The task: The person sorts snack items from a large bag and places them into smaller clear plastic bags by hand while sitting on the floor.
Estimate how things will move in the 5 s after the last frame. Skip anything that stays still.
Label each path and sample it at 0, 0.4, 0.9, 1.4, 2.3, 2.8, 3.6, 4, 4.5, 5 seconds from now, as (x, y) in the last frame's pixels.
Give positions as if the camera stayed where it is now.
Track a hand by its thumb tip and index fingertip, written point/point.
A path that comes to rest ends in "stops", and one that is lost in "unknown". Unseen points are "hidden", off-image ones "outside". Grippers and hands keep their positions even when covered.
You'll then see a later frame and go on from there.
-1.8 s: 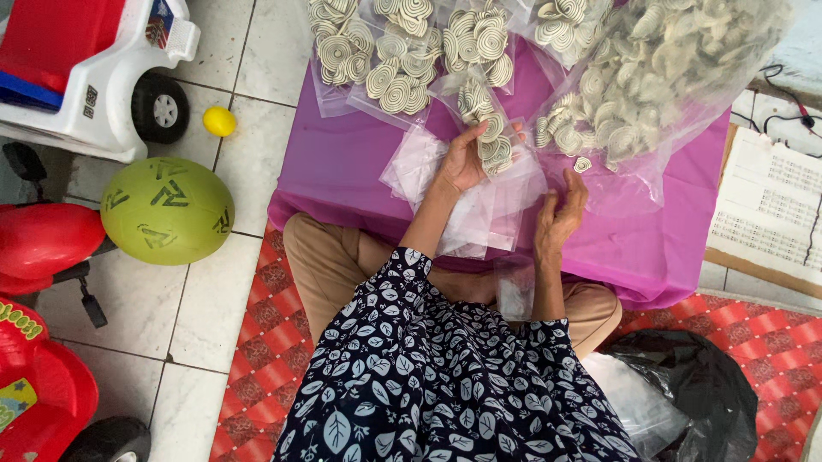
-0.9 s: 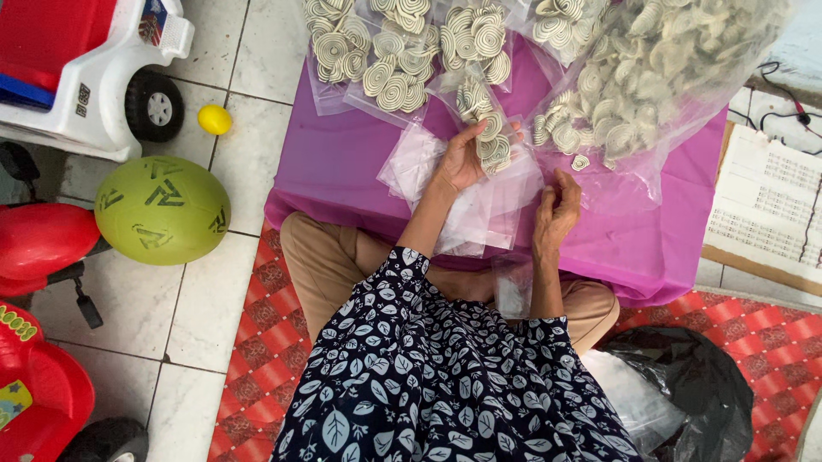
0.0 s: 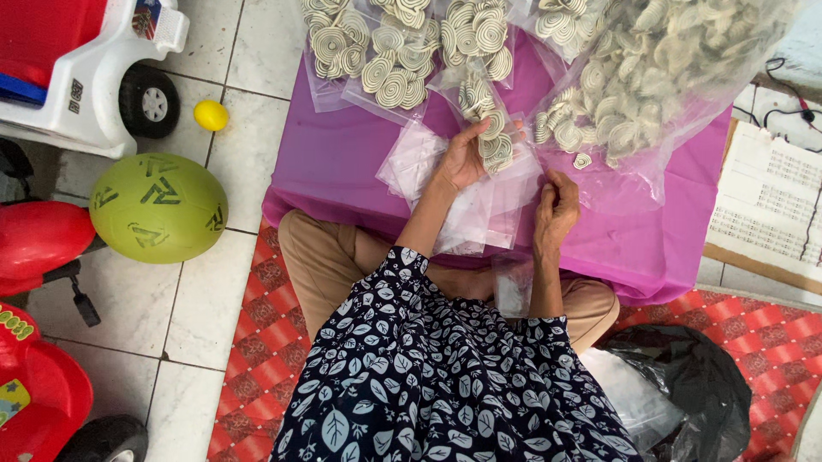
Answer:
right hand: (549, 186)/(549, 171) (549, 185)/(548, 171) (549, 186)/(548, 171) (549, 186)/(547, 172) (557, 183)/(558, 167) (570, 143)/(574, 127) (567, 164)/(571, 149) (550, 135)/(566, 116) (547, 134)/(563, 107) (569, 161)/(575, 144)

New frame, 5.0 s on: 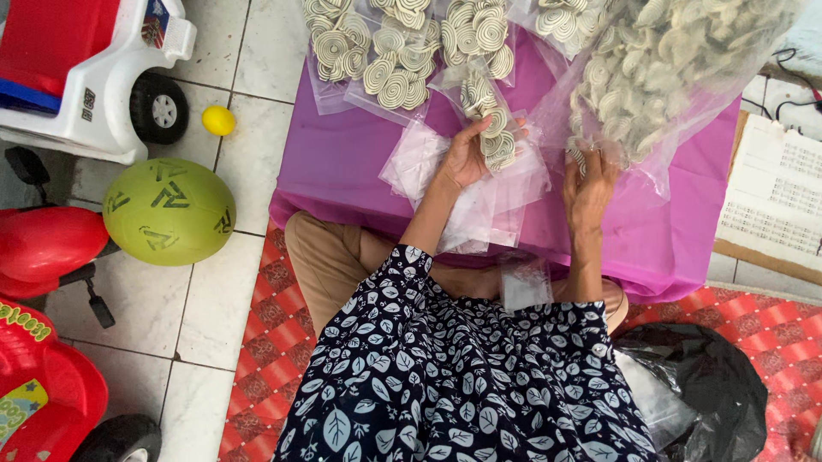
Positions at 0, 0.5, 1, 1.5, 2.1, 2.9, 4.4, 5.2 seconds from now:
spiral cracker: hidden (595, 160) (593, 165) (604, 174) (622, 185) (536, 182) (507, 144) (505, 140)
right hand: (572, 159)/(576, 141) (593, 180)/(583, 169) (583, 177)/(602, 164) (607, 170)/(611, 166) (624, 174)/(622, 167) (552, 184)/(556, 180) (519, 168)/(515, 153) (496, 185)/(508, 160)

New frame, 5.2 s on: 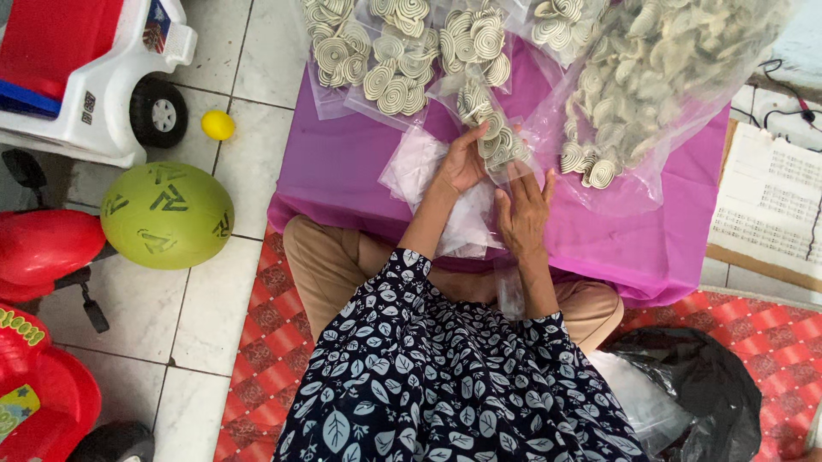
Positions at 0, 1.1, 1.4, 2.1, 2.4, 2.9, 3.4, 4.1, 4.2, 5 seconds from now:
right hand: (495, 188)/(506, 163) (482, 174)/(502, 145) (491, 168)/(494, 149) (505, 188)/(494, 165) (477, 188)/(503, 143) (492, 183)/(506, 155) (497, 159)/(511, 129) (501, 165)/(514, 133) (506, 156)/(523, 121) (522, 153)/(521, 124)

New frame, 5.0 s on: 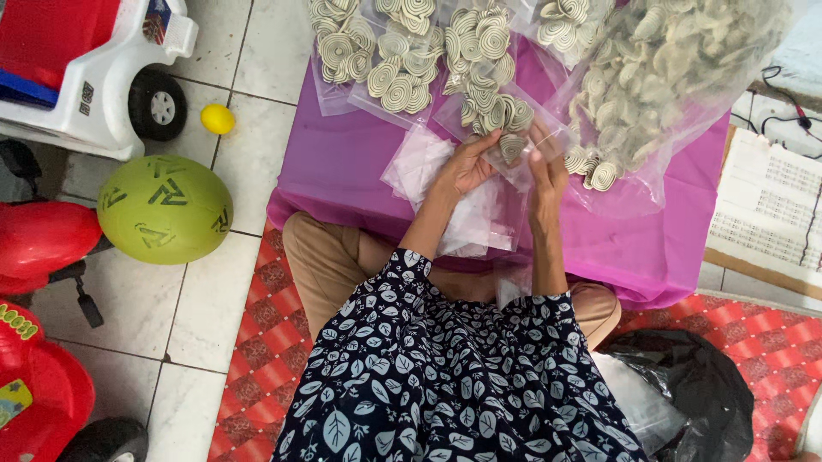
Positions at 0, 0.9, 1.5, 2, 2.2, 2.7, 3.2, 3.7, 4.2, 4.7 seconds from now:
spiral cracker: (604, 176) (604, 176) (604, 176) (604, 176) (604, 176) (604, 176) (604, 176) (599, 170) (590, 175) (542, 175)
right hand: (530, 153)/(528, 124) (500, 162)/(520, 117) (521, 169)/(536, 131) (502, 179)/(539, 127) (499, 183)/(538, 127) (496, 185)/(526, 129) (578, 192)/(590, 173) (593, 188)/(594, 167) (586, 193)/(587, 181) (537, 185)/(527, 185)

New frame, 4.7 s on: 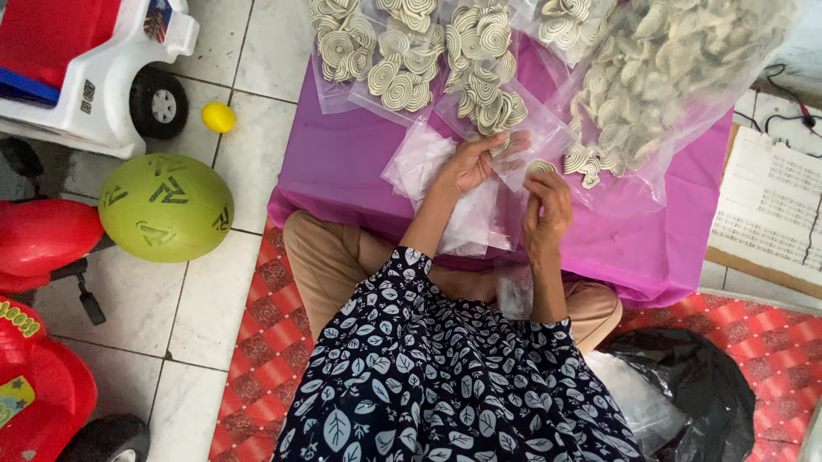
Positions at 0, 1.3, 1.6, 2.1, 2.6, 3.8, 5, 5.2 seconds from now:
spiral cracker: (541, 173) (508, 153) (515, 154) (509, 153) (505, 151) (503, 148) (497, 138) (497, 139)
right hand: (536, 183)/(527, 183) (515, 186)/(518, 163) (526, 187)/(559, 160) (498, 187)/(545, 151) (494, 183)/(539, 149) (487, 190)/(524, 163) (480, 186)/(514, 155) (481, 184)/(519, 154)

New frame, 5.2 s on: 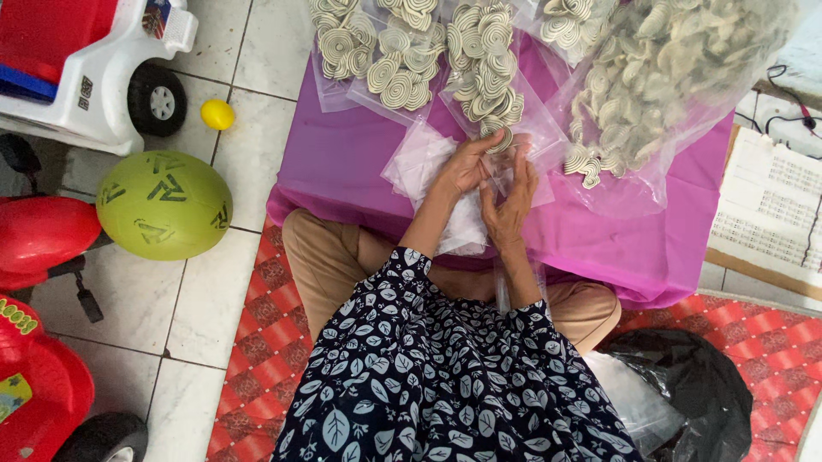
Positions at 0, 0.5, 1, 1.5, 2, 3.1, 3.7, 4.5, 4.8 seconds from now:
right hand: (482, 183)/(520, 153) (477, 185)/(512, 149) (476, 184)/(511, 148) (475, 185)/(511, 147) (474, 186)/(509, 148) (482, 185)/(506, 152) (482, 186)/(503, 156) (573, 179)/(587, 161) (571, 166)/(578, 156)

